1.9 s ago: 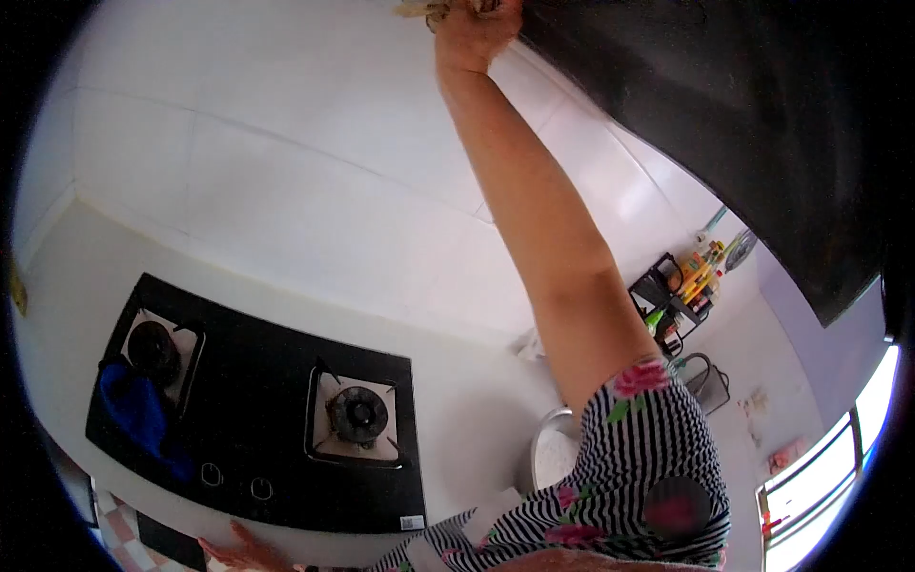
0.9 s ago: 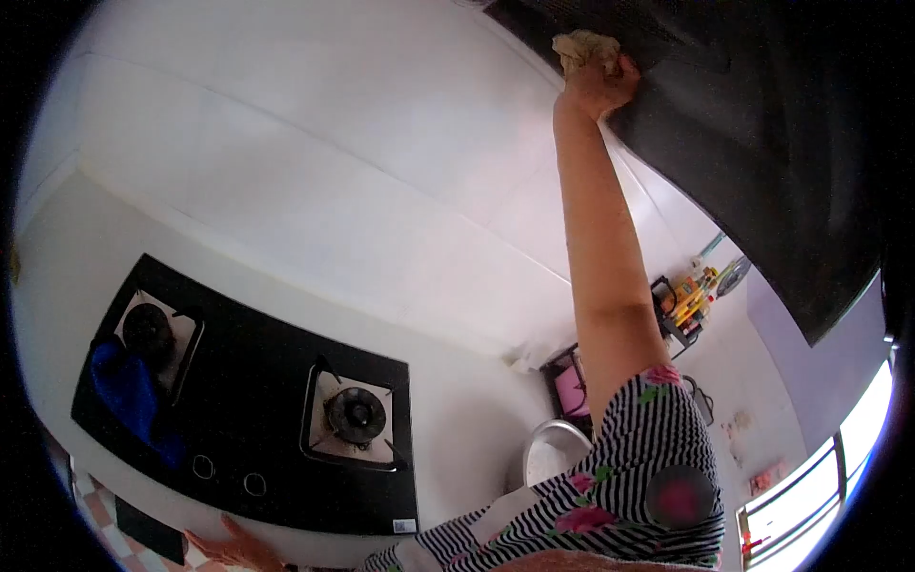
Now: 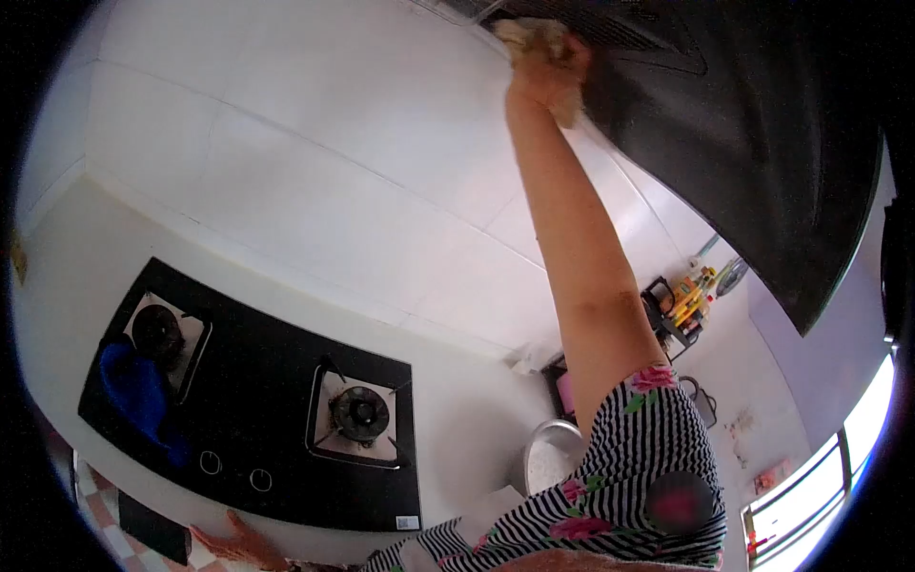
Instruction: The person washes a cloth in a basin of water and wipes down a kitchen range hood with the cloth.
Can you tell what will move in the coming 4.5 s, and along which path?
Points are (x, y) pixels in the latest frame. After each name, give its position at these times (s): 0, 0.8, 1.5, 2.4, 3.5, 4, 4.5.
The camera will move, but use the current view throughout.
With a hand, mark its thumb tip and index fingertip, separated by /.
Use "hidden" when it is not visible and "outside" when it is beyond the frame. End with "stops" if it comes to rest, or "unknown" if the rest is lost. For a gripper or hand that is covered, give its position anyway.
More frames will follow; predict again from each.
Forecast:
beige cleaning cloth: (532, 39) (511, 60) (502, 50) (481, 45) (528, 60) (450, 45) (504, 49)
right hand: (536, 36)/(562, 32) (548, 36)/(539, 27) (548, 28)/(529, 15) (523, 24)/(508, 13) (558, 45)/(540, 30) outside (529, 39)/(517, 27)

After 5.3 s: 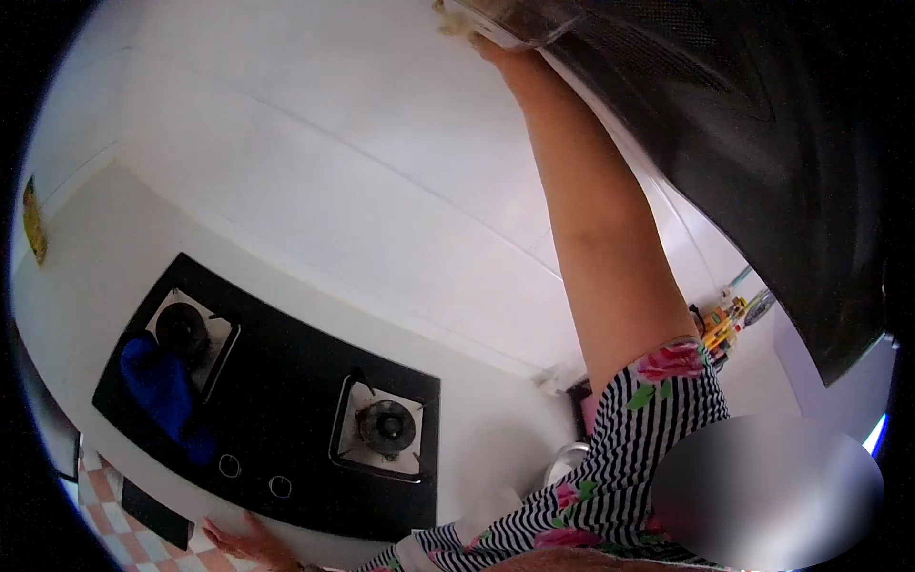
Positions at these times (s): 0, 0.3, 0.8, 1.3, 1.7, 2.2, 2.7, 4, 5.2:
beige cleaning cloth: (460, 21) (562, 75) (498, 47) (521, 45) (510, 21) (271, 50) (238, 344) (482, 483) (446, 483)
left hand: (251, 509)/(204, 520) (240, 518)/(204, 521) (239, 517)/(201, 519) (247, 523)/(211, 527) (227, 503)/(181, 506) (230, 516)/(184, 514) (204, 467)/(176, 400) (471, 485)/(476, 471) (448, 458)/(434, 447)
right hand: (503, 22)/(513, 7) (548, 73)/(552, 46) (483, 32)/(495, 2) (512, 34)/(517, 4) (499, 7)/outside (277, 32)/(276, 15) (275, 322)/(230, 314) (480, 495)/(493, 482) (473, 485)/(476, 483)

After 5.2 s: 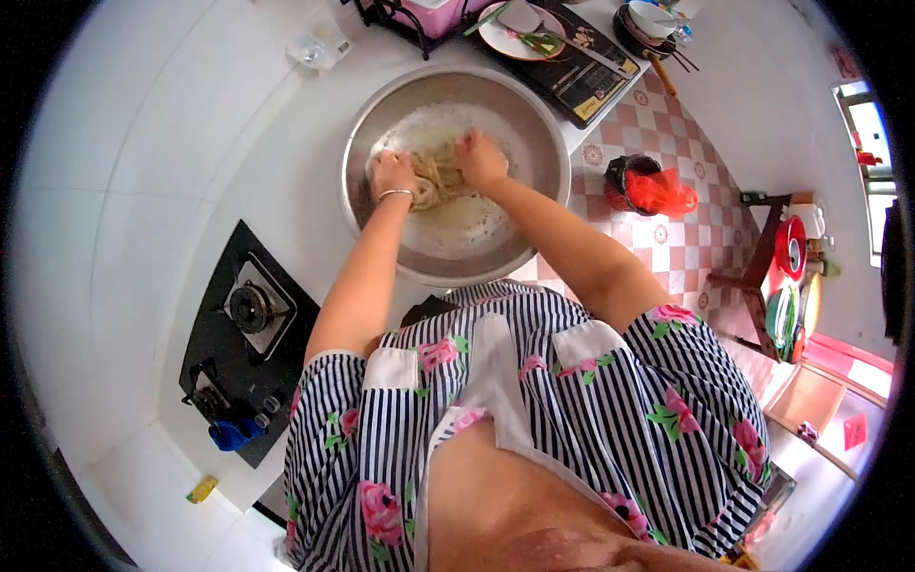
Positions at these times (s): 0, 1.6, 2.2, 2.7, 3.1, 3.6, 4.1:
beige cleaning cloth: (436, 176) (428, 177) (418, 193) (416, 182) (425, 192) (405, 186) (412, 178)
left hand: (411, 155)/(395, 157) (412, 181)/(399, 165) (449, 167)/(435, 154) (394, 157)/(386, 152) (414, 174)/(393, 156) (449, 150)/(441, 153) (379, 166)/(371, 160)
right hand: (454, 153)/(459, 146) (442, 178)/(436, 160) (427, 153)/(420, 152) (438, 164)/(439, 158) (435, 161)/(434, 150) (429, 144)/(423, 148) (459, 151)/(460, 139)

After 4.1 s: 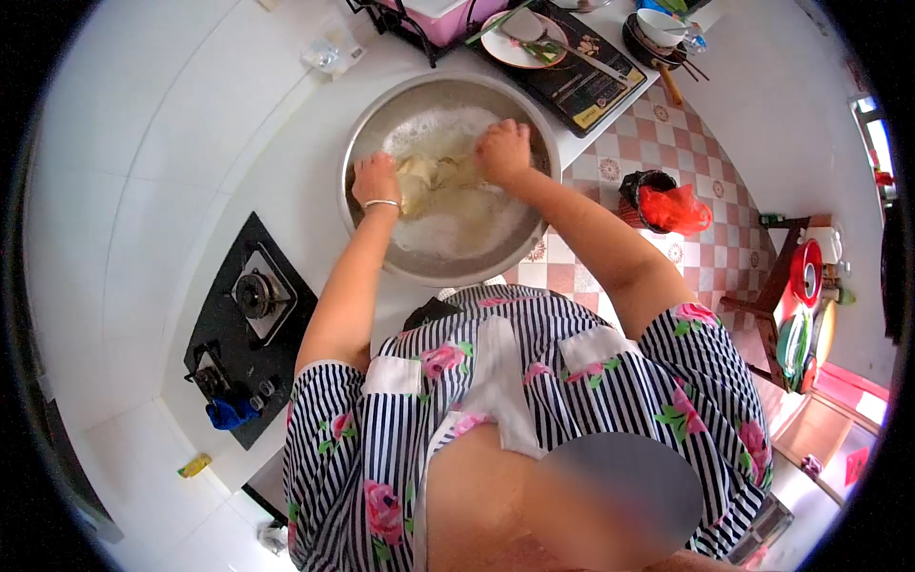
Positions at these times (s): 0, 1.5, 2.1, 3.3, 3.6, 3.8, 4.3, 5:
beige cleaning cloth: (429, 177) (444, 178) (429, 168) (445, 172) (454, 196) (462, 193) (477, 170) (452, 173)
left hand: (398, 163)/(391, 158) (434, 200)/(427, 179) (497, 189)/(488, 157) (431, 159)/(426, 150) (453, 172)/(439, 155) (460, 202)/(451, 173) (494, 172)/(485, 159) (435, 185)/(429, 161)
right hand: (477, 154)/(478, 143) (454, 198)/(451, 173) (444, 154)/(438, 158) (402, 175)/(407, 158) (456, 147)/(463, 139) (471, 160)/(473, 148) (462, 146)/(444, 157) (471, 174)/(470, 155)

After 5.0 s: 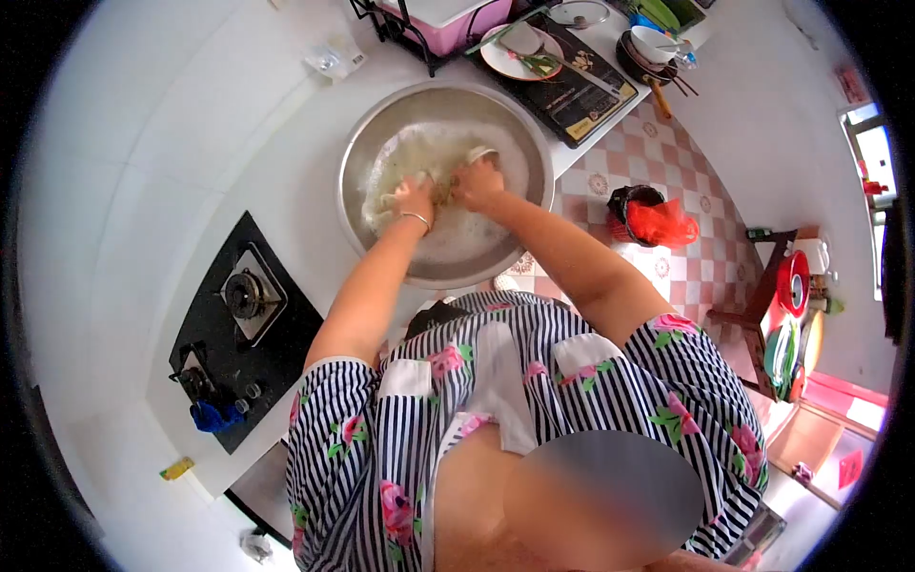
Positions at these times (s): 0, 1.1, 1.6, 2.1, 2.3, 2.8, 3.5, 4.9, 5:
beige cleaning cloth: (443, 189) (417, 210) (402, 222) (418, 202) (412, 207) (423, 213) (402, 208) (422, 201) (406, 193)
left hand: (425, 200)/(420, 176) (408, 225)/(396, 208) (452, 184)/(440, 179) (407, 217)/(396, 205) (401, 206)/(391, 195) (414, 174)/(409, 180) (393, 209)/(394, 200) (425, 207)/(409, 196) (405, 195)/(388, 191)
right hand: (462, 191)/(461, 172) (429, 216)/(427, 194) (414, 174)/(404, 190) (425, 213)/(423, 195) (415, 201)/(415, 191) (410, 185)/(404, 190) (427, 202)/(431, 197) (407, 177)/(392, 199) (403, 176)/(386, 194)

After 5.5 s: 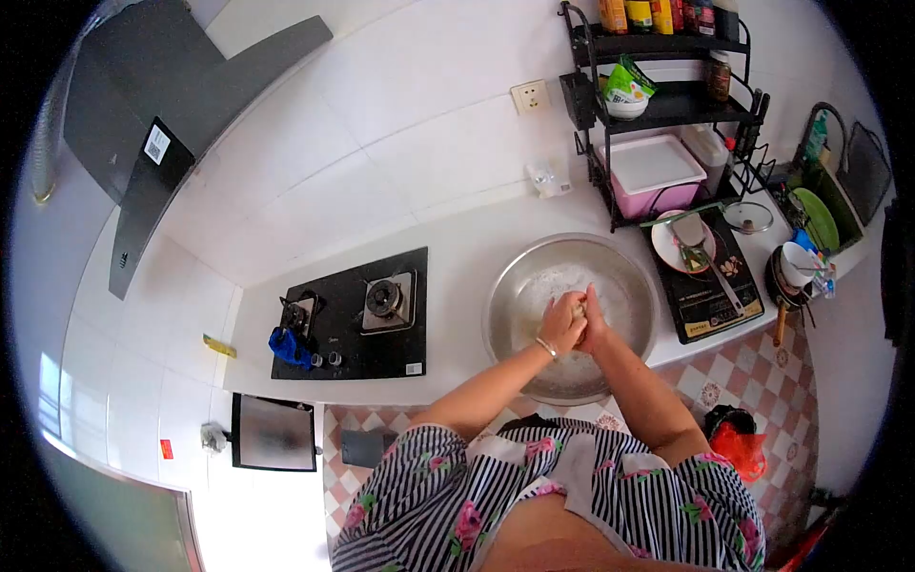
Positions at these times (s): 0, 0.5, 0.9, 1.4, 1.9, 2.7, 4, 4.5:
beige cleaning cloth: (579, 310) hidden hidden hidden (597, 299) (458, 238) (280, 66) (282, 58)
left hand: (584, 307)/(579, 296) (561, 291)/(570, 311) (543, 282)/(559, 304) (536, 291)/(551, 308) (594, 302)/(594, 288) (383, 296)/(379, 284) (299, 349)/(301, 345) (296, 356)/(300, 352)
right hand: (586, 298)/(563, 305) (579, 302)/(553, 308) (571, 301)/(559, 313) (564, 324)/(567, 324) (608, 286)/(607, 275) (477, 213)/(454, 213) (277, 24)/(263, 26) (270, 26)/(250, 30)

